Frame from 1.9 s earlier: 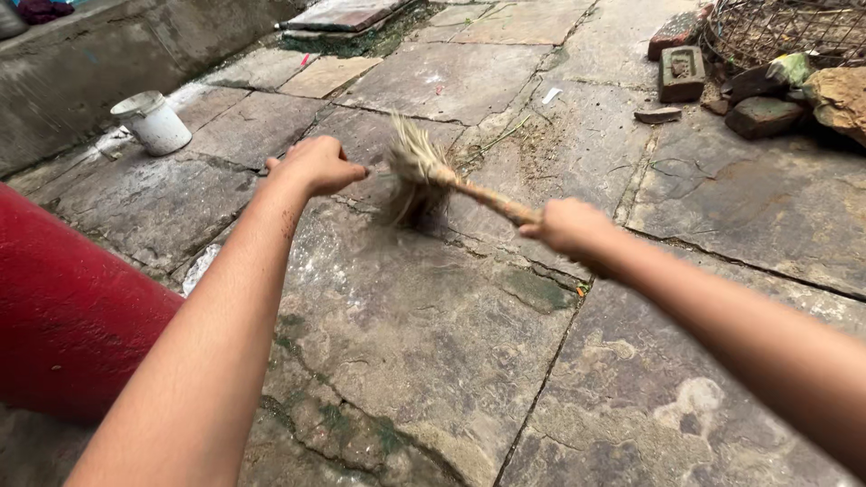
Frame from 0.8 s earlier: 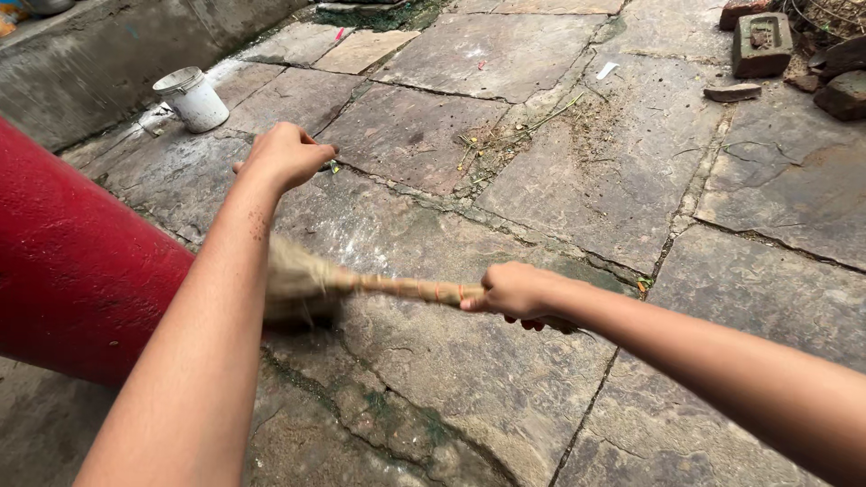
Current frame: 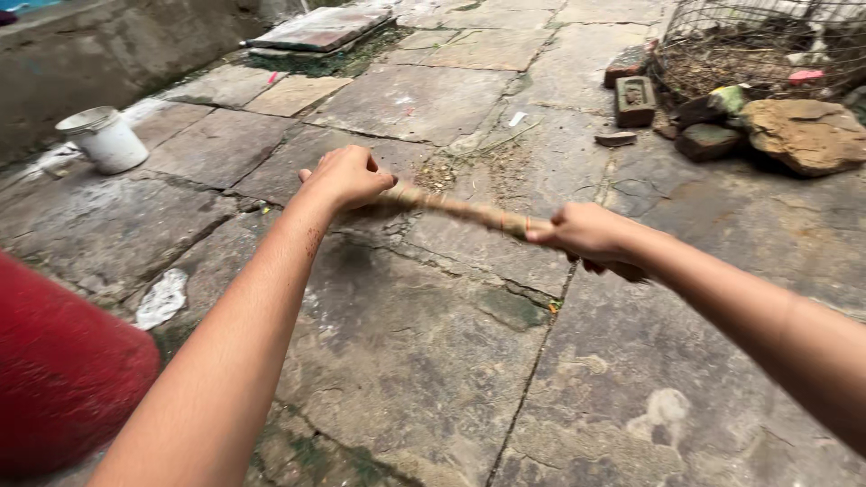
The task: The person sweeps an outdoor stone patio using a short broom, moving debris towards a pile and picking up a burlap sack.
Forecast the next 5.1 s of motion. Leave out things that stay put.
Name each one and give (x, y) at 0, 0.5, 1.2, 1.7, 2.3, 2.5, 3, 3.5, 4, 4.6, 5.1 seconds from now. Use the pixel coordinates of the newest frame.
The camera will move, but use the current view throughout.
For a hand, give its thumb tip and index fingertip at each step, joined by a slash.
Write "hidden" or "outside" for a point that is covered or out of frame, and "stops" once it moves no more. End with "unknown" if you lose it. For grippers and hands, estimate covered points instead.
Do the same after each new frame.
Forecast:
short straw broom: (426, 202) (521, 198) (620, 280) (600, 159) (544, 224) (559, 154) (611, 311) (658, 174) (663, 292) (616, 152) (447, 216)
left hand: (390, 183)/(374, 179) (429, 186)/(409, 176) (506, 199)/(484, 186) (496, 194)/(472, 179) (463, 180)/(437, 171) (437, 185)/(407, 170) (513, 190)/(492, 173) (501, 195)/(476, 180) (531, 190)/(506, 170) (454, 218)/(429, 199) (397, 250)/(372, 225)
right hand: (531, 237)/(565, 251) (599, 235)/(632, 236) (796, 293)/(843, 300) (712, 221)/(732, 241) (627, 247)/(660, 244) (624, 207)/(653, 228) (848, 316)/outside (733, 229)/(781, 252) (856, 313)/outside (696, 208)/(737, 238) (565, 250)/(591, 260)

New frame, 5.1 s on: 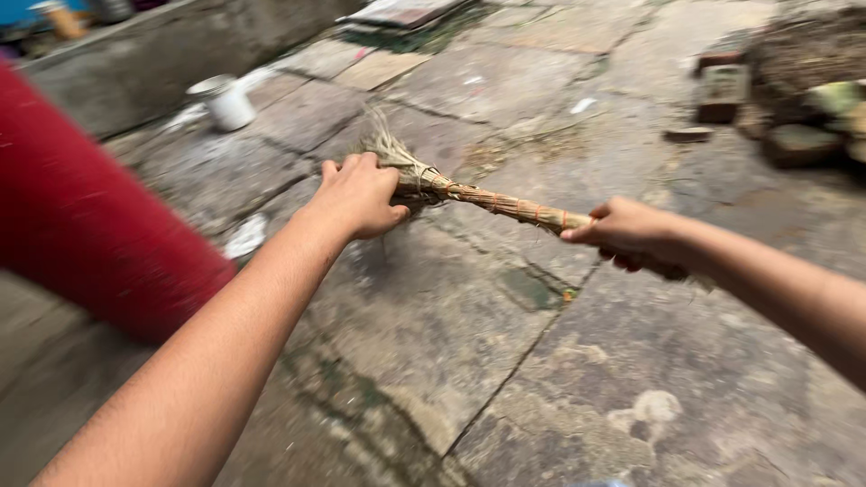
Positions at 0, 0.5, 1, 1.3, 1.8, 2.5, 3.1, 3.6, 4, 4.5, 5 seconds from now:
short straw broom: (457, 192) (283, 318) outside (51, 471) outside outside outside outside outside outside outside
left hand: (402, 215)/(387, 192) (196, 312)/(184, 280) outside outside outside outside outside outside outside outside outside
right hand: (563, 237)/(590, 251) (430, 281)/(468, 281) (181, 451)/(228, 431) (182, 396)/(220, 375) (5, 424)/(75, 409) (56, 437)/(102, 418) outside outside (21, 360)/(65, 355) (78, 384)/(127, 370) (40, 360)/(90, 358)

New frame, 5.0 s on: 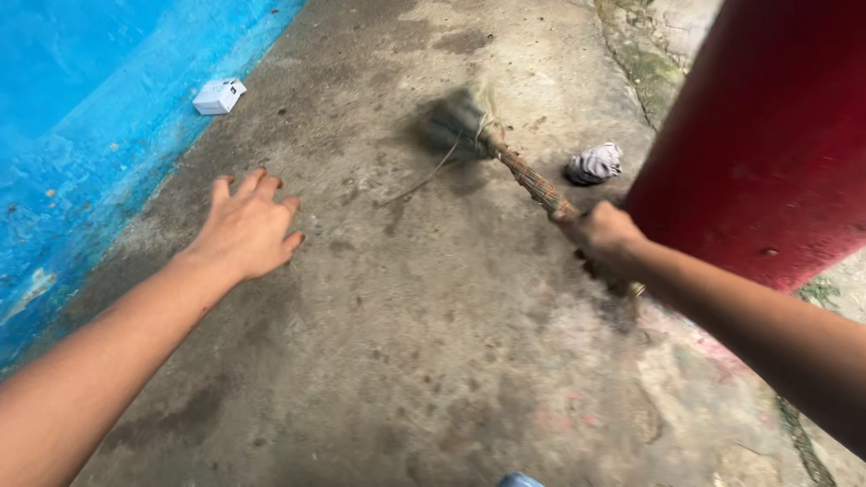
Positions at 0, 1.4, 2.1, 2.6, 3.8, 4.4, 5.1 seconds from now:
short straw broom: (506, 156) (114, 248) (258, 159) (136, 210) (356, 102) (497, 87) (424, 144)
left hand: (295, 244)/(286, 212) (71, 230)/(70, 230) (53, 278)/(45, 280) (85, 255)/(72, 261) (284, 92)/(280, 97) (298, 62)/(282, 64) (421, 71)/(412, 70)
right hand: (552, 221)/(583, 255) (246, 255)/(287, 266) (312, 190)/(341, 204) (215, 216)/(256, 229) (452, 147)/(474, 175) (538, 142)/(554, 168) (521, 206)/(532, 224)

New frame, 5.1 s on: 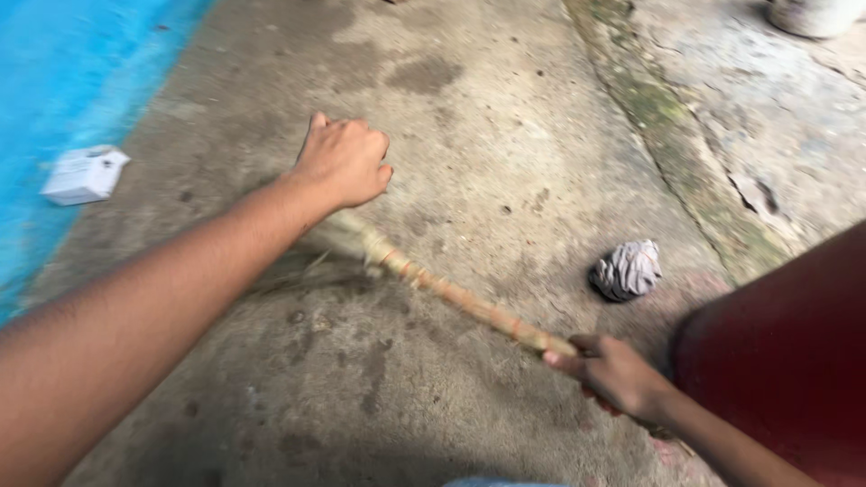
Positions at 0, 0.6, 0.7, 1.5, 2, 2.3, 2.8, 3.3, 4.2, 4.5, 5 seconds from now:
short straw broom: (395, 261) (511, 135) (447, 127) outside (82, 160) (53, 200) (317, 130) (202, 131) (453, 148) (482, 114) (306, 164)
small white cardboard box: (84, 174) (84, 174) (84, 174) (84, 174) (268, 108) (297, 98) (359, 96) (579, 123) stops
left hand: (381, 169)/(368, 165) (284, 172)/(276, 161) (240, 178)/(231, 165) (103, 259)/(56, 252) (125, 252)/(113, 209) (119, 247)/(115, 242) (352, 201)/(349, 185) (249, 177)/(197, 131) (237, 143)/(199, 92) (254, 143)/(219, 88) (308, 144)/(286, 89)
right hand: (545, 360)/(554, 365) (593, 256)/(612, 295) (535, 236)/(566, 279) (15, 309)/(20, 324) (13, 288)/(27, 302) (49, 272)/(59, 289) (286, 214)/(285, 233) (266, 245)/(278, 255) (509, 227)/(532, 258) (486, 206)/(493, 241) (359, 221)/(389, 241)

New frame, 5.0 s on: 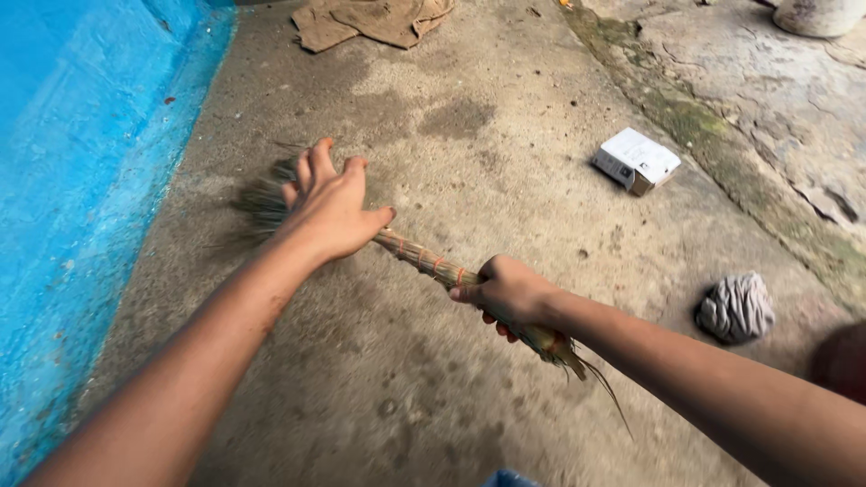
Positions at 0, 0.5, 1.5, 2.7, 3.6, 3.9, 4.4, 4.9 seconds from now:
short straw broom: (386, 238) (684, 118) (710, 41) outside outside outside (558, 13) outside
brown burlap sack: (372, 19) (372, 19) (372, 19) (372, 19) (372, 19) (372, 19) outside outside
left hand: (390, 218)/(357, 161) (505, 176)/(486, 130) (508, 88)/(514, 62) (537, 0)/outside (511, 45)/(521, 20) (470, 54)/(469, 22) (433, 63)/(431, 31) (470, 44)/(466, 30)
right hand: (453, 293)/(483, 308) (652, 196)/(662, 220) (704, 138)/(716, 166) (714, 0)/(728, 25) (663, 39)/(682, 54) (625, 40)/(648, 46) (604, 119)/(615, 117) (601, 89)/(605, 85)

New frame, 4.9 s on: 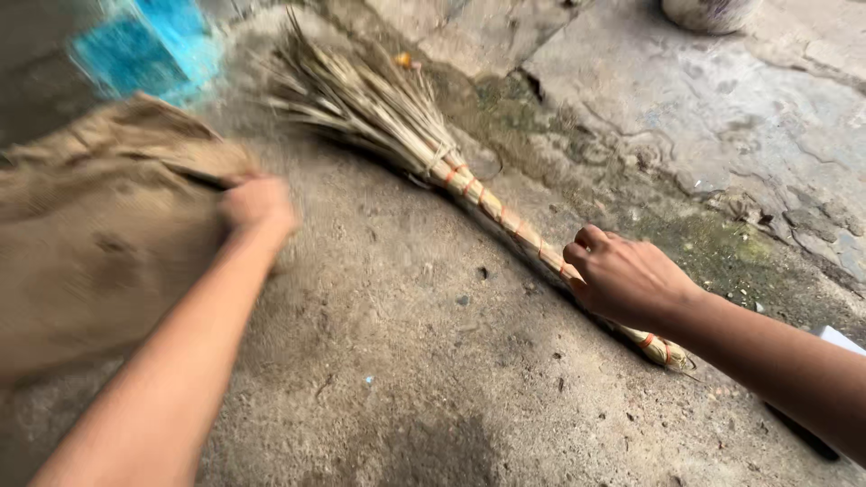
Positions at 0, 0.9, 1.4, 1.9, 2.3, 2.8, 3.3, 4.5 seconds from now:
brown burlap sack: (115, 237) (621, 281) outside outside outside outside outside outside
left hand: (280, 203)/(256, 180) outside outside outside outside outside outside outside
right hand: (584, 274)/(574, 252) (810, 134)/(789, 151) outside outside outside outside unknown

